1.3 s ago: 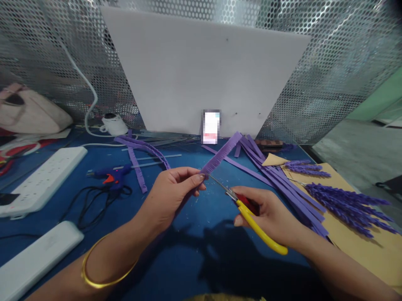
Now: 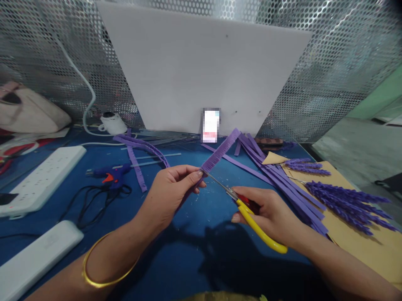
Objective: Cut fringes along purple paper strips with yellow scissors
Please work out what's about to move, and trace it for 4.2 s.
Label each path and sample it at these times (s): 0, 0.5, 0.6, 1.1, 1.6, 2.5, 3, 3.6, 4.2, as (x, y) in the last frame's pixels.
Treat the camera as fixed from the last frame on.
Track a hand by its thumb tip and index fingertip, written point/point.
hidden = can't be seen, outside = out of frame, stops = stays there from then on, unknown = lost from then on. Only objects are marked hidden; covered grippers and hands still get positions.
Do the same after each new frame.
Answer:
right hand: (228, 217)/(231, 208) (227, 218)/(232, 212) (227, 219)/(233, 215) (233, 220)/(231, 216) (229, 218)/(232, 214) (229, 219)/(230, 208) (228, 219)/(226, 199) (229, 218)/(237, 214) (230, 216)/(234, 213)

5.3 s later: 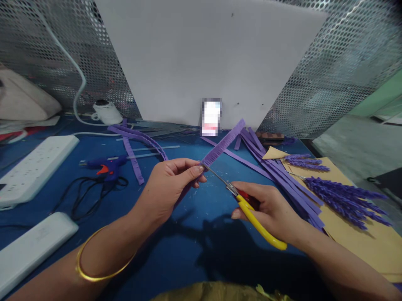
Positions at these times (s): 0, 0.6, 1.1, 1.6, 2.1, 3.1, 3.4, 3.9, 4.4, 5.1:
right hand: (228, 213)/(233, 205) (226, 214)/(228, 202) (228, 215)/(236, 210) (230, 216)/(238, 212) (229, 213)/(229, 202) (229, 212)/(229, 198) (229, 212)/(228, 195) (229, 213)/(233, 206) (230, 215)/(233, 210) (227, 213)/(225, 191)

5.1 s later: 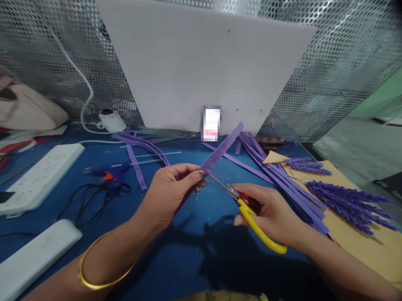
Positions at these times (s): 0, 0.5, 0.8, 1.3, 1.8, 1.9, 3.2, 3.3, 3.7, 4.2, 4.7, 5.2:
left hand: (210, 172)/(208, 175) (210, 173)/(208, 177) (209, 172)/(208, 175) (209, 174)/(209, 178) (209, 173)/(207, 180) (209, 174)/(205, 182) (210, 172)/(208, 176) (210, 172)/(208, 176) (212, 173)/(209, 176) (210, 175)/(206, 181) (214, 176)/(209, 179) (211, 173)/(208, 175)
right hand: (229, 218)/(226, 196) (230, 218)/(230, 204) (229, 216)/(230, 204) (228, 216)/(228, 200) (229, 218)/(228, 206) (230, 219)/(228, 208) (229, 218)/(229, 204) (229, 217)/(230, 206) (228, 217)/(228, 202) (230, 218)/(230, 206) (231, 216)/(228, 202) (229, 218)/(227, 197)

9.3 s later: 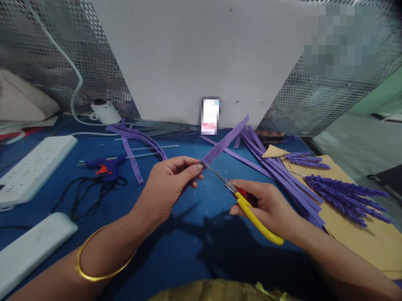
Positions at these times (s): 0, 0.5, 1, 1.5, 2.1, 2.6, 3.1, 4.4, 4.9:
right hand: (228, 210)/(230, 202) (229, 210)/(228, 203) (226, 211)/(225, 190) (227, 211)/(225, 191) (227, 211)/(231, 202) (227, 213)/(233, 207) (230, 214)/(230, 210) (228, 212)/(230, 200) (227, 211)/(229, 197)

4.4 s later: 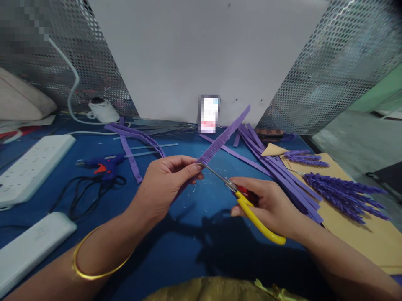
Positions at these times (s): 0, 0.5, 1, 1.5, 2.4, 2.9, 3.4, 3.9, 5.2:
yellow-handled scissors: (242, 199) (240, 198) (241, 199) (242, 197) (238, 199) (240, 199) (238, 199) (239, 216) (242, 249)
purple paper strip: (207, 156) (207, 154) (208, 157) (208, 158) (205, 158) (205, 158) (205, 158) (209, 173) (210, 205)
left hand: (209, 165)/(204, 166) (205, 164)/(203, 167) (207, 166)/(203, 172) (208, 166)/(203, 167) (205, 164)/(202, 166) (206, 164)/(202, 166) (204, 165)/(201, 166) (208, 182)/(205, 183) (208, 212)/(203, 223)
right hand: (226, 211)/(229, 198) (226, 209)/(227, 195) (226, 210)/(226, 200) (225, 209)/(224, 198) (224, 211)/(223, 189) (224, 211)/(224, 194) (224, 209)/(224, 189) (224, 225)/(229, 216) (225, 262)/(224, 248)

